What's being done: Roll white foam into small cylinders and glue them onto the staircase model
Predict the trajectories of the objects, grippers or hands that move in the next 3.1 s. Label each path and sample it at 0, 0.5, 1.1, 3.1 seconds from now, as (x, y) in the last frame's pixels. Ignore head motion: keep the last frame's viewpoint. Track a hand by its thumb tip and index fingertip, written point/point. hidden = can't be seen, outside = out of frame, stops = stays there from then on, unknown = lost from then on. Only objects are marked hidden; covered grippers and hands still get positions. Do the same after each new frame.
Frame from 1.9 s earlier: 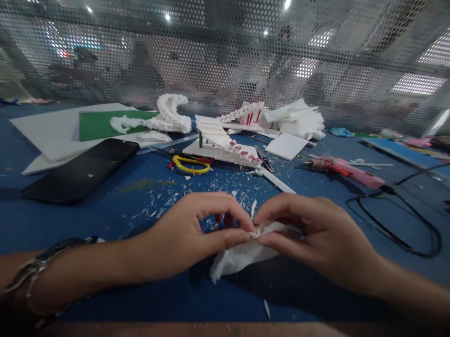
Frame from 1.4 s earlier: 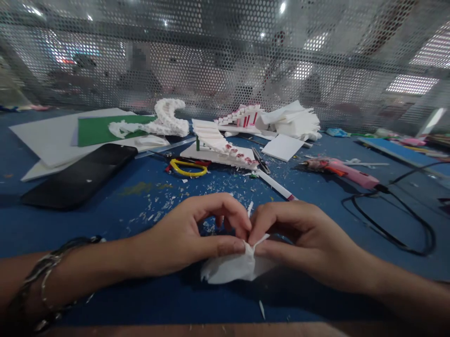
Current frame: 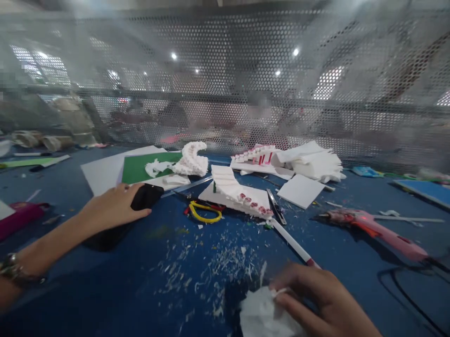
thin white foam sheet: (266, 314) (263, 300) (266, 276) (282, 284)
left hand: (149, 199)/(143, 182) (167, 201)/(169, 176) (261, 247)/(259, 233) (263, 246)/(264, 243)
right hand: (276, 293)/(270, 300) (264, 267)/(260, 275) (259, 233)/(255, 241) (262, 270)/(257, 277)

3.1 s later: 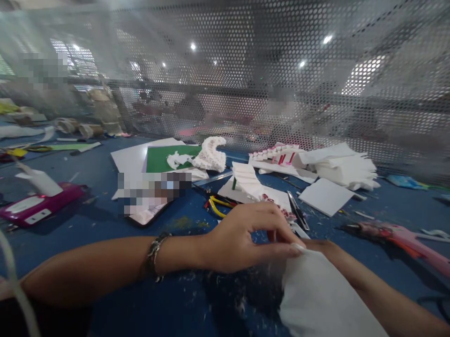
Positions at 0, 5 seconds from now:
thin white foam sheet: (323, 298) (324, 260)
left hand: (300, 255)/(300, 251) (340, 228)/(322, 232)
right hand: (301, 280)/(289, 283) (335, 238)/(336, 229)

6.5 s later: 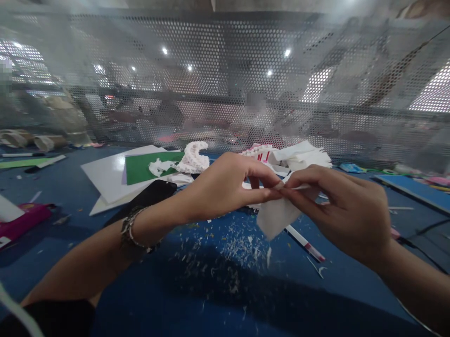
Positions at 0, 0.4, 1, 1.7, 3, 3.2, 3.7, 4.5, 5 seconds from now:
thin white foam sheet: (278, 214) (270, 215) (273, 204) (281, 207) (280, 199) (293, 182) (300, 194) (298, 228) (298, 227)
left hand: (283, 196)/(285, 196) (273, 197)/(285, 205) (286, 191)/(290, 191) (291, 200)/(294, 181) (281, 192)/(281, 187) (282, 180)/(283, 182) (292, 197)/(282, 201) (289, 204)/(281, 201) (289, 201)/(291, 189)
right hand: (283, 186)/(288, 193) (283, 196)/(288, 200) (290, 201)/(296, 207) (292, 192)/(294, 177) (303, 195)/(304, 202) (302, 198)/(307, 194) (297, 198)/(297, 203) (299, 199)/(296, 193) (295, 191)/(297, 194)

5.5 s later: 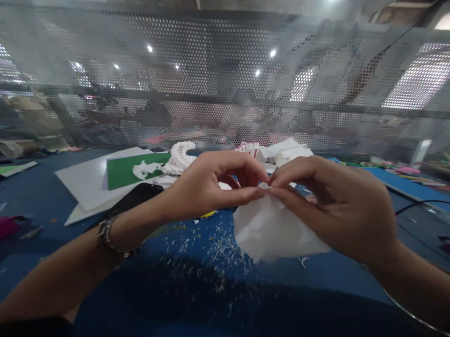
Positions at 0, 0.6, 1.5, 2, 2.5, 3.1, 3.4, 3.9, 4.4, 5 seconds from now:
thin white foam sheet: (271, 228) (273, 228) (244, 221) (239, 216) (235, 217) (243, 219) (240, 226) (277, 217) (277, 234) (276, 219)
left hand: (263, 193)/(267, 188) (262, 190)/(261, 190) (259, 189)/(256, 195) (260, 187)/(254, 193) (260, 191)/(257, 198) (263, 191)/(265, 200) (264, 199)/(264, 200) (263, 196)/(264, 194) (260, 205)/(261, 206) (277, 194)/(291, 174)
right hand: (274, 188)/(278, 194) (277, 187)/(278, 195) (272, 197)/(267, 207) (272, 188)/(268, 198) (272, 197)/(268, 209) (274, 193)/(273, 203) (275, 195)/(275, 201) (270, 193)/(274, 198) (265, 208)/(272, 214) (283, 203)/(284, 215)

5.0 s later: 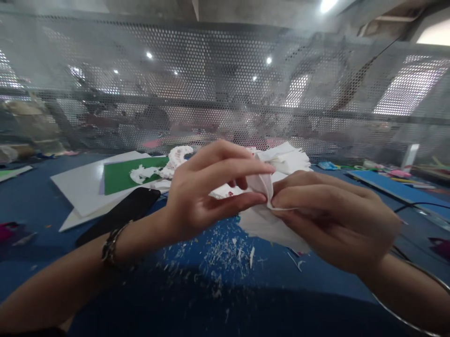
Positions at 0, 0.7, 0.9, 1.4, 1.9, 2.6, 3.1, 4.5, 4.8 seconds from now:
thin white foam sheet: (267, 222) (272, 227) (271, 224) (271, 239) (273, 250) (269, 231) (269, 227) (266, 218) (260, 214)
left hand: (268, 198)/(280, 179) (275, 217)/(294, 200) (268, 206)/(289, 191) (263, 198)/(289, 186) (264, 193)/(264, 189) (261, 185)/(259, 189) (267, 194)/(268, 196) (259, 190)/(255, 193) (260, 189)/(253, 189)
right hand: (274, 207)/(274, 218) (279, 210)/(273, 216) (279, 210)/(273, 206) (271, 200)/(276, 204) (272, 191)/(272, 198) (267, 188)/(269, 195) (272, 192)/(271, 192) (275, 188)/(266, 191) (269, 185)/(266, 191)

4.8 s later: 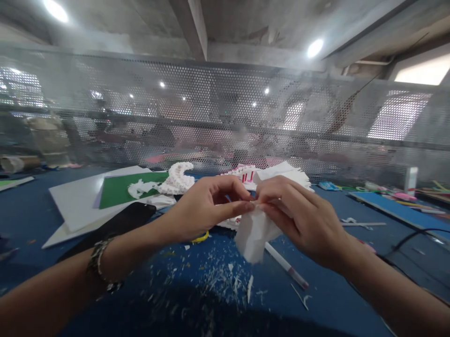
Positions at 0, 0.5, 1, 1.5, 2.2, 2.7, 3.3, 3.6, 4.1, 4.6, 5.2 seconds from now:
thin white foam sheet: (255, 232) (264, 235) (261, 240) (263, 258) (253, 235) (240, 275) (235, 277) (248, 232) (276, 277) (265, 251) (267, 251)
left hand: (255, 206)/(248, 206) (256, 205)/(258, 207) (256, 206)/(257, 206) (256, 219)/(251, 212) (253, 219)/(260, 217) (255, 230)/(258, 232) (248, 205)/(257, 206) (251, 200)/(257, 202) (264, 229)/(254, 224) (261, 216)/(251, 216) (259, 215)/(255, 217)
right hand: (263, 202)/(261, 208) (262, 201)/(263, 206) (261, 203)/(264, 207) (257, 213)/(263, 215) (258, 212)/(263, 220) (253, 253)/(236, 224) (248, 224)/(261, 251) (275, 206)/(279, 181) (269, 220)/(263, 226) (268, 221)/(257, 221) (263, 218)/(263, 219)

